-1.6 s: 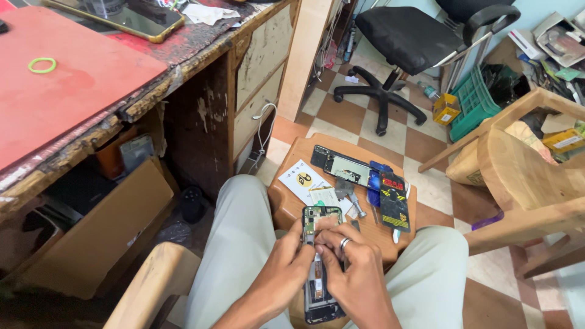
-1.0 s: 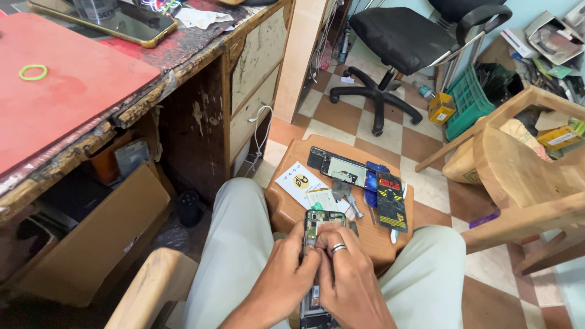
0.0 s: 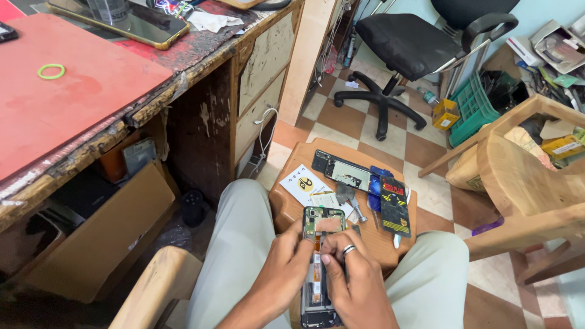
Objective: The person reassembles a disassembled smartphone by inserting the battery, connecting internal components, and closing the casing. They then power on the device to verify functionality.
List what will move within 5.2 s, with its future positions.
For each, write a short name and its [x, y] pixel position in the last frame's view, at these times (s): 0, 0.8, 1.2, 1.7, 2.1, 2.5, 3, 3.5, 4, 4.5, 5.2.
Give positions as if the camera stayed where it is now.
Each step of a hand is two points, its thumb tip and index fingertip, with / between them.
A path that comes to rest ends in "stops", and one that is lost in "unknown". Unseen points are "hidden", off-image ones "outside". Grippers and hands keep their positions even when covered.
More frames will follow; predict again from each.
opened smartphone with black screen: [323, 267] [321, 268] [319, 269] [321, 269] [315, 261] [313, 261] [311, 257] [308, 256] [308, 250] [314, 257] [332, 251]
left hand: [310, 235]/[329, 227] [309, 240]/[323, 233] [309, 240]/[318, 234] [310, 239]/[325, 232] [303, 232]/[312, 228] [301, 231]/[309, 226] [298, 231]/[305, 222] [294, 230]/[295, 211] [293, 227]/[295, 211] [303, 230]/[309, 222] [328, 262]/[334, 221]
right hand: [329, 256]/[328, 253] [320, 266]/[321, 251] [321, 261]/[319, 251] [326, 265]/[326, 263] [321, 265]/[320, 255] [311, 273]/[313, 260] [315, 272]/[316, 260] [316, 270]/[313, 257] [319, 280]/[312, 269] [314, 280]/[313, 262] [333, 268]/[331, 258]

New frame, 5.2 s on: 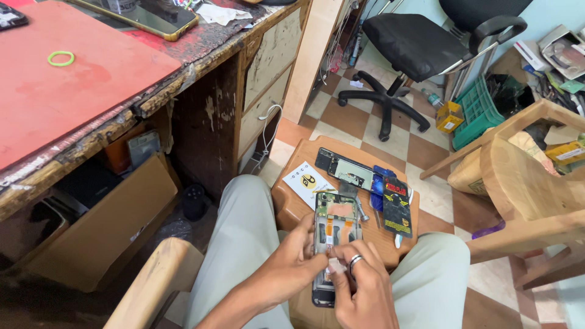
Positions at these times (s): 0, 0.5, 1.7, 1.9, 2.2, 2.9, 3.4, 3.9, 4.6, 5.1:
opened smartphone with black screen: [335, 248] [330, 239] [319, 225] [319, 226] [313, 225] [315, 226] [315, 226] [314, 225] [311, 223] [315, 226]
small dark rectangular blade: [357, 231] [357, 231] [357, 231] [357, 231] [357, 231] [361, 230] [325, 246] [321, 244] [318, 251] [320, 255]
left hand: [331, 258]/[337, 219] [319, 254]/[324, 210] [314, 247]/[310, 200] [311, 248]/[308, 196] [311, 246]/[301, 199] [318, 256]/[301, 190] [318, 249]/[303, 198] [316, 249]/[311, 205] stops
right hand: [334, 264]/[333, 255] [333, 267]/[331, 255] [375, 285]/[351, 265] [364, 266]/[358, 249] [362, 238]/[367, 235] [363, 236]/[365, 233] [331, 252]/[334, 244] [325, 253]/[330, 243] [322, 261]/[324, 249] [322, 264]/[326, 252]

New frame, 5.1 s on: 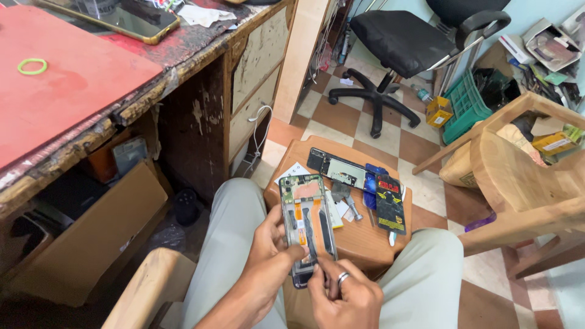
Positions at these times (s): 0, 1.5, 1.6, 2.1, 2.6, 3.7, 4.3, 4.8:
opened smartphone with black screen: [308, 229] [308, 232] [307, 232] [311, 232] [311, 236] [308, 248] [325, 255] [337, 270]
small dark rectangular blade: [314, 260] [307, 265] [308, 268] [363, 235] stops
left hand: [306, 252]/[304, 207] [304, 246]/[305, 214] [304, 245]/[307, 213] [309, 251]/[304, 214] [304, 250]/[300, 209] [303, 253]/[307, 225] [324, 263]/[313, 216] [330, 278]/[336, 240]
right hand: [317, 267]/[320, 255] [312, 277]/[313, 266] [311, 280]/[312, 270] [357, 236]/[365, 228] [317, 269]/[314, 260] [312, 278]/[304, 272] [333, 255]/[338, 230] [343, 250]/[343, 241]

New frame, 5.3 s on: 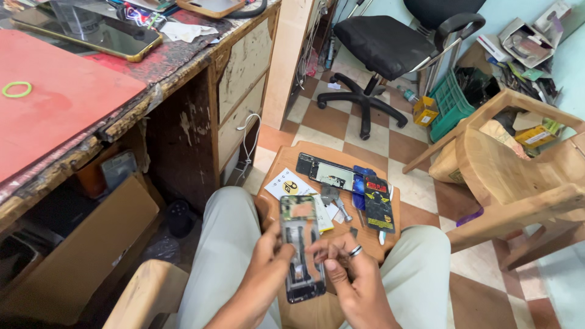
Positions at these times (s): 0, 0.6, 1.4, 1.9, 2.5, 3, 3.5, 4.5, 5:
opened smartphone with black screen: [302, 248] [302, 248] [301, 250] [302, 251] [303, 258] [297, 256] [318, 270] [326, 280] [324, 275]
left hand: [293, 246]/[297, 223] [294, 253]/[301, 222] [297, 254]/[302, 227] [296, 252]/[302, 229] [297, 256]/[304, 230] [290, 250]/[288, 232] [313, 279]/[316, 241] [319, 290]/[320, 244] [315, 284]/[328, 249]
right hand: [326, 256]/[331, 261] [300, 280]/[299, 256] [309, 275]/[308, 268] [304, 283]/[302, 270] [318, 290]/[307, 273] [343, 252]/[334, 238] [322, 253]/[329, 215] [325, 253]/[333, 227] [326, 257]/[334, 234]

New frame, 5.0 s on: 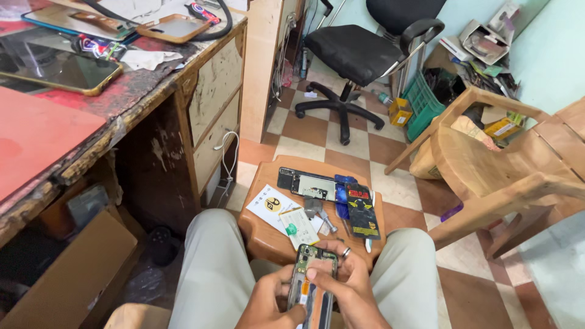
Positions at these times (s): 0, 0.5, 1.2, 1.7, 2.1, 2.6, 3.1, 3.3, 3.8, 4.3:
opened smartphone with black screen: [312, 294] [309, 285] [280, 273] [299, 271] [301, 273] [306, 277] [313, 285] [320, 291] stops
white phone battery with yellow edges: [299, 228] [299, 228] [304, 220] [305, 275] [303, 281] [308, 287] [317, 295] [323, 302] [322, 304] [319, 306]
left hand: [303, 305]/[314, 266] [301, 296]/[306, 256] [268, 262]/[272, 239] [283, 275]/[289, 237] [286, 277]/[288, 244] [293, 282]/[294, 244] [305, 293]/[309, 250] [309, 304]/[315, 262] stops
right hand: [312, 275]/[318, 249] [313, 259]/[311, 241] [307, 214]/[316, 203] [322, 279]/[332, 252] [318, 282]/[323, 262] [319, 278]/[328, 249] [331, 272]/[324, 259] [333, 270]/[321, 256] [328, 265]/[320, 257] [326, 265]/[318, 256]

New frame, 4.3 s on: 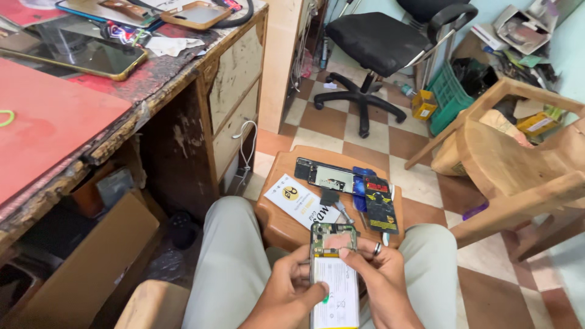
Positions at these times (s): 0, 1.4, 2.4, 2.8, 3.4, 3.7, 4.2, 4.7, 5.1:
opened smartphone with black screen: [334, 281] [294, 269] [311, 293] stops
left hand: [328, 291]/[331, 251] [294, 234]/[302, 233] [321, 271]/[324, 266] [323, 273]/[326, 262] [324, 277]/[330, 259] [323, 276]/[330, 261] [320, 275]/[326, 255] [320, 274]/[325, 261] [319, 272]/[323, 263]
right hand: [342, 254]/[335, 245] [339, 267]/[335, 249] [342, 308]/[318, 241] [343, 311]/[316, 240] [341, 310]/[314, 245] [342, 310]/[318, 247] [344, 307]/[317, 247] [342, 309]/[315, 240] [343, 307]/[314, 239]

